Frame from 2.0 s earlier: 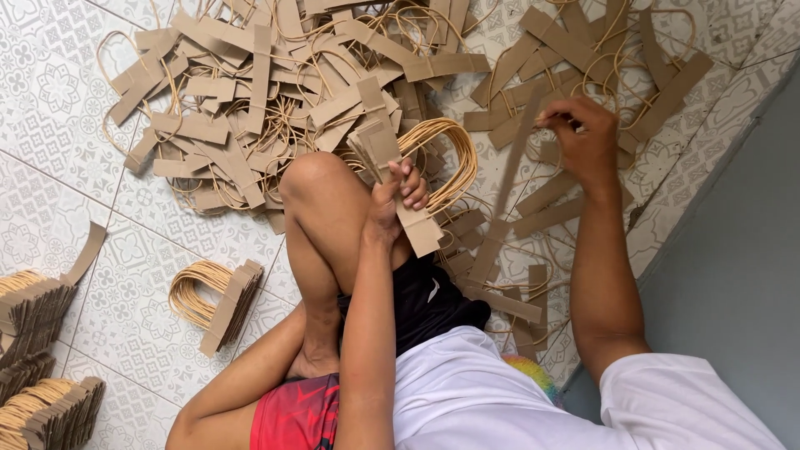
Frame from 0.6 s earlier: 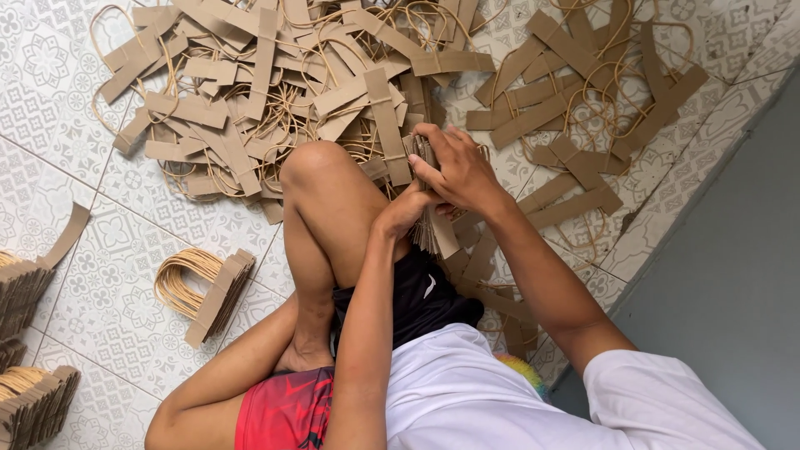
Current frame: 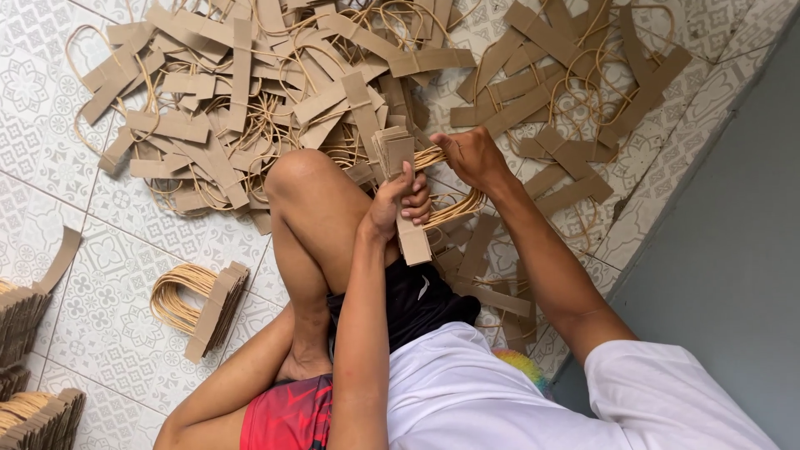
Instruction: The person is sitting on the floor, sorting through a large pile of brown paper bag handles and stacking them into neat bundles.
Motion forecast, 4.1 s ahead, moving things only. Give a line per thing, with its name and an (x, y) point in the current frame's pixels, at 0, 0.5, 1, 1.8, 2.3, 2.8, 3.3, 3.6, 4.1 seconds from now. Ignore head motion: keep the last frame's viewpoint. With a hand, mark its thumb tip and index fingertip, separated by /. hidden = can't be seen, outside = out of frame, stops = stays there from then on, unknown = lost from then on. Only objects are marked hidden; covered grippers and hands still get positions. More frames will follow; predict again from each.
bundle of brown paper handles: (419, 191) (405, 178) (382, 173) (382, 173) (380, 167) (381, 158) (389, 169) (396, 179) (263, 129)
brown paper handle: hidden hidden (474, 235) (484, 173) (517, 146) (404, 174) hidden hidden hidden
left hand: (401, 161)/(412, 187) (370, 158)/(388, 179) (334, 162)/(361, 176) (334, 165)/(360, 178) (348, 170)/(371, 171) (383, 185)/(383, 169) (387, 168)/(391, 161) (383, 168)/(396, 175) (217, 126)/(244, 125)
right hand: (437, 132)/(456, 167) (470, 119)/(464, 140) (438, 212)/(443, 193) (490, 125)/(483, 108) (520, 109)/(511, 93) (435, 138)/(441, 80) (408, 145)/(428, 91) (428, 131)/(412, 120) (341, 45)/(333, 40)

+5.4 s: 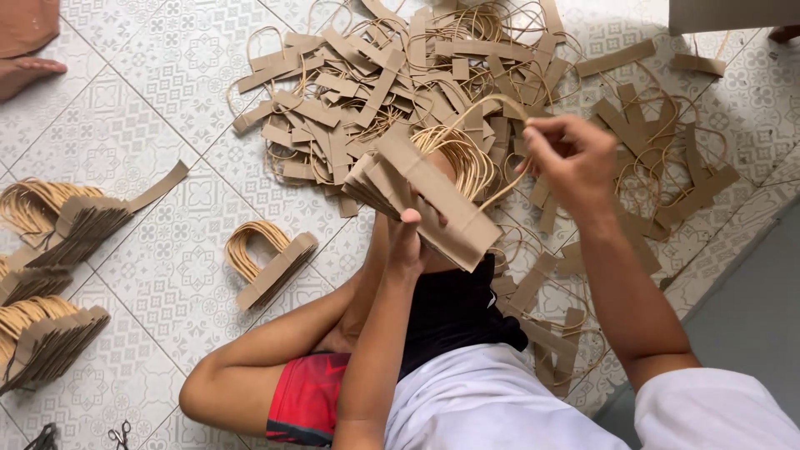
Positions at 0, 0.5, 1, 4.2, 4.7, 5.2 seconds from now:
bundle of brown paper handles: (419, 194) (444, 248) (427, 231) (365, 225) (366, 233) (362, 244)
left hand: (408, 219)/(416, 196) (435, 229)/(443, 226) (408, 218)/(423, 226) (343, 224)/(355, 225) (346, 231)/(359, 232) (347, 253)/(358, 247)
right hand: (525, 135)/(528, 124) (472, 216)/(460, 184) (443, 194)/(437, 175) unknown

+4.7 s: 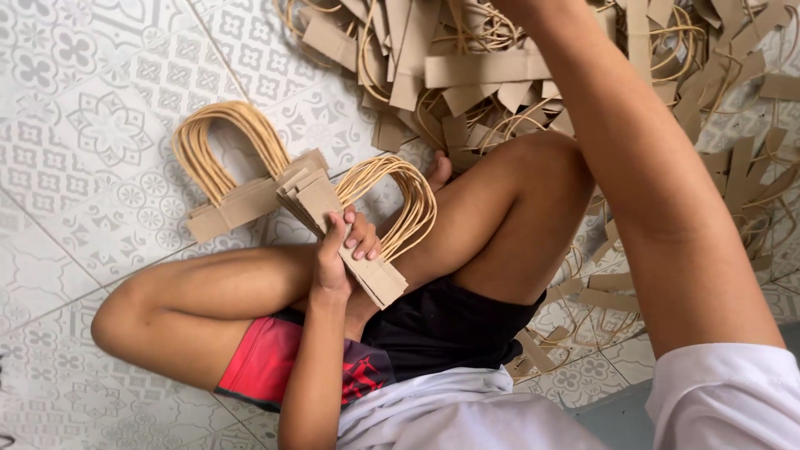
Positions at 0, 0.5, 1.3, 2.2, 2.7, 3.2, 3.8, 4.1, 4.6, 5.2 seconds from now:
bundle of brown paper handles: (356, 228) (352, 257) (373, 342) (420, 378) (422, 370) (436, 396) (442, 413) (450, 418) (453, 431) (459, 398)
brown paper handle: hidden (515, 75) (383, 345) hidden hidden hidden hidden hidden hidden hidden
left hand: (327, 214)/(346, 220) (330, 269)/(343, 253) (340, 365)/(383, 324) (393, 366)/(419, 312) (433, 385)/(434, 324) (460, 416)/(463, 383) (474, 429)/(474, 389) (478, 424)/(482, 382) (473, 384)/(465, 386) (478, 398)/(467, 358)

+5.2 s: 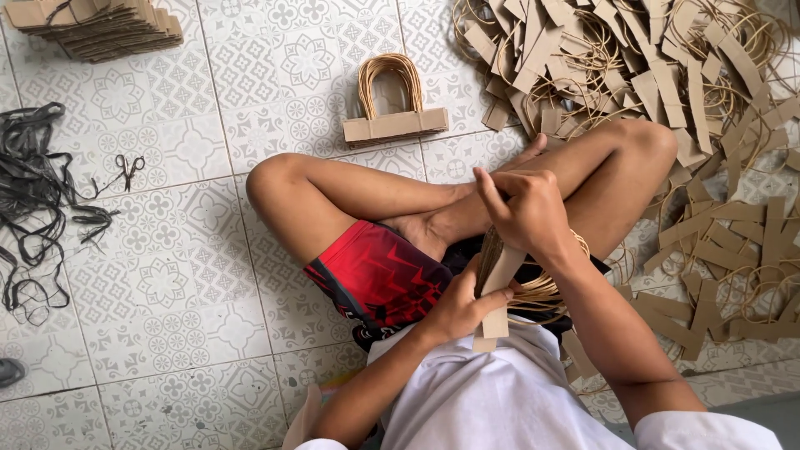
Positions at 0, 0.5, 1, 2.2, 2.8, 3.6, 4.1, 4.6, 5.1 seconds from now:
bundle of brown paper handles: (510, 278) (489, 248) (446, 223) (374, 108) (381, 113) (376, 107) (382, 112) (390, 131) (391, 136)
small stack of brown paper handles: (394, 105) (394, 105) (394, 105) (394, 105) (341, 63) (342, 44) (363, 65) (361, 95) (356, 119)
left hand: (519, 295)/(512, 270) (493, 254)/(482, 238) (448, 252)/(448, 244) (355, 142)/(369, 99) (352, 130)/(370, 110) (373, 128)/(330, 79) (373, 132)/(335, 112) (376, 143)/(337, 136) (378, 144)/(341, 141)
right hand: (480, 172)/(513, 219) (425, 196)/(443, 173) (445, 300)/(423, 211) (395, 133)/(366, 124) (413, 148)/(392, 96) (389, 127)/(396, 87) (404, 115)/(420, 99) (406, 140)/(438, 122) (407, 144)/(438, 127)

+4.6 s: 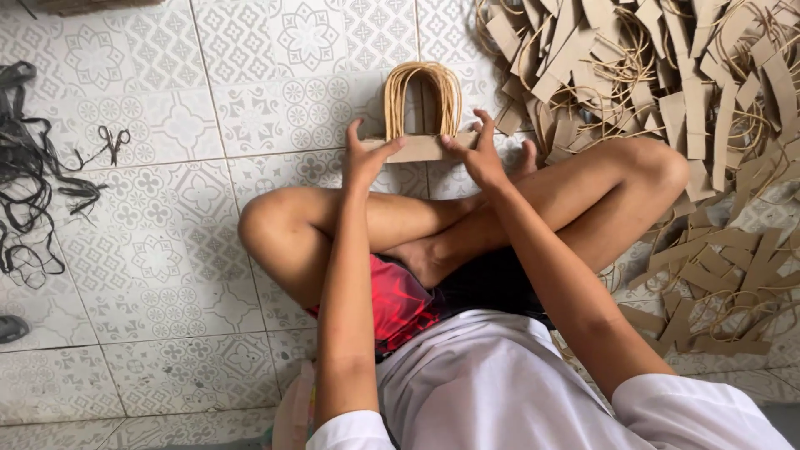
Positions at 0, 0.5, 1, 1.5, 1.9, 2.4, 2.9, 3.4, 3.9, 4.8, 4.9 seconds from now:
bundle of brown paper handles: (421, 120) (419, 127) (417, 129) (428, 115) (426, 105) (422, 104) (421, 108) (420, 113) (420, 100) (659, 177) (659, 177)
small stack of brown paper handles: (421, 126) (425, 126) (419, 125) (425, 111) (424, 107) (418, 109) (417, 115) (416, 118) (413, 106) (455, 138) (455, 138)
left hand: (406, 136)/(358, 120) (407, 134)/(361, 123) (409, 145)/(368, 130) (413, 130)/(373, 123) (407, 119)/(370, 108) (401, 129)/(366, 79) (387, 145)/(409, 110) (380, 152)/(401, 131) (405, 166)/(409, 99) (668, 202)/(684, 189) (699, 217)/(718, 209)
right hand: (441, 135)/(476, 110) (441, 138)/(475, 115) (441, 142)/(467, 118) (448, 109)/(475, 99) (475, 97)/(490, 101) (450, 113)/(475, 70) (466, 159)/(435, 110) (462, 141)/(431, 121) (456, 158)/(425, 94) (720, 214)/(740, 201) (746, 231)/(761, 222)

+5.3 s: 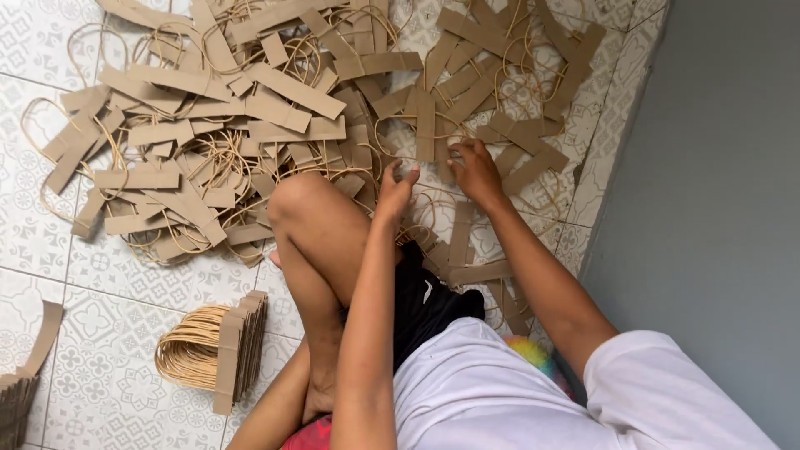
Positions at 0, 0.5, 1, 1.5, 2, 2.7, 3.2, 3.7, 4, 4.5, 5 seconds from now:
brown paper handle: (415, 127) (432, 152) (399, 166) (405, 183) (405, 186) (404, 165) (418, 135) (407, 135) (385, 134) (388, 135) (408, 169)
brown paper handle: hidden hidden (473, 125) (463, 103) (477, 121) (477, 121) (477, 121) (477, 121) (477, 121) hidden hidden
brown paper handle: hidden hidden hidden hidden hidden hidden hidden hidden hidden (491, 137) (410, 184)
left hand: (418, 166)/(400, 161) (421, 154)/(427, 151) (384, 165)/(389, 138) (372, 149)/(385, 130) (366, 141)/(376, 121) (371, 135)/(376, 115) (383, 163)/(379, 149) (381, 165)/(379, 146) (367, 154)/(357, 136) (362, 153)/(357, 131) (395, 188)/(375, 140)
right hand: (450, 164)/(450, 150) (454, 173)/(461, 152) (491, 131)/(488, 132) (485, 117)/(484, 113) (455, 170)/(458, 118) (439, 163)/(440, 153) (450, 156)/(455, 141) (444, 187)/(446, 162) (440, 189)/(441, 187) (509, 108)/(506, 110) (387, 136)/(387, 137)

